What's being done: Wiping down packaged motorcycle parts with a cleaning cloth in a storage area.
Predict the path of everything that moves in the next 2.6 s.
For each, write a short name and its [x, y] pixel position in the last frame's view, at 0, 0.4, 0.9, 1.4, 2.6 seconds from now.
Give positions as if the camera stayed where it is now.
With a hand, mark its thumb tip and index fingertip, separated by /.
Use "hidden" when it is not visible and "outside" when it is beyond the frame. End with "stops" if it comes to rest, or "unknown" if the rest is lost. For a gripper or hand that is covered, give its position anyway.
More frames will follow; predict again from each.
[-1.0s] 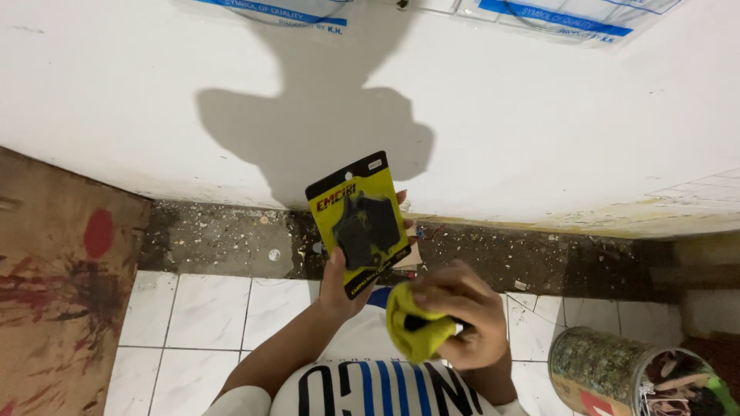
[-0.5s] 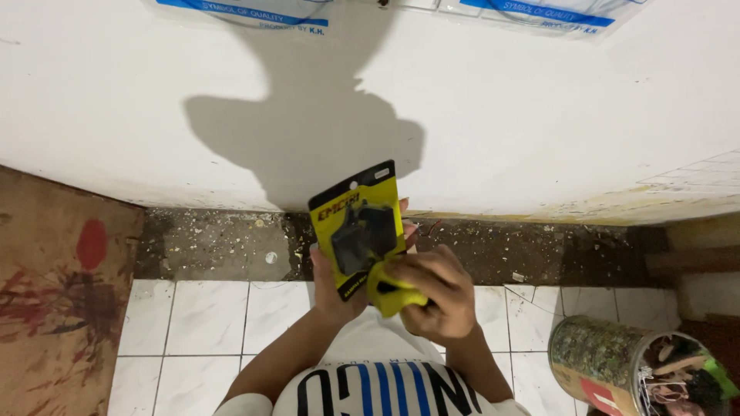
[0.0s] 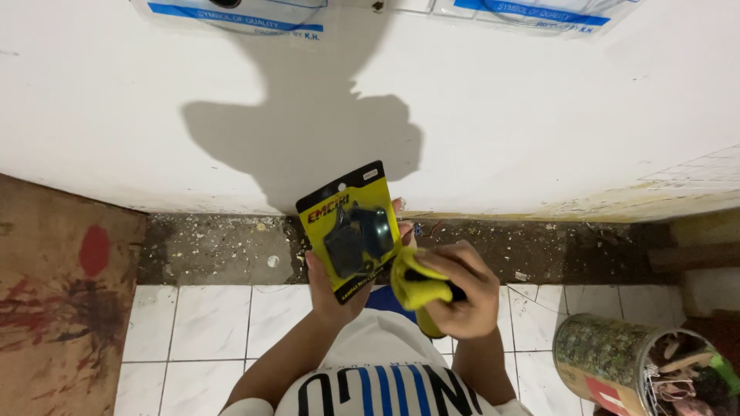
yellow and black brake pad package: [350, 231] [352, 238] [373, 232] [376, 227] [374, 235]
yellow cleaning cloth: [420, 287] [406, 287] [432, 255] [436, 251] [432, 265]
left hand: [311, 254]/[356, 199] [311, 258]/[354, 206] [323, 235]/[353, 218] [331, 237]/[355, 235] [347, 268]/[346, 243]
right hand: [412, 289]/[416, 262] [401, 289]/[403, 258] [425, 261]/[439, 228] [428, 253]/[446, 219] [422, 265]/[441, 233]

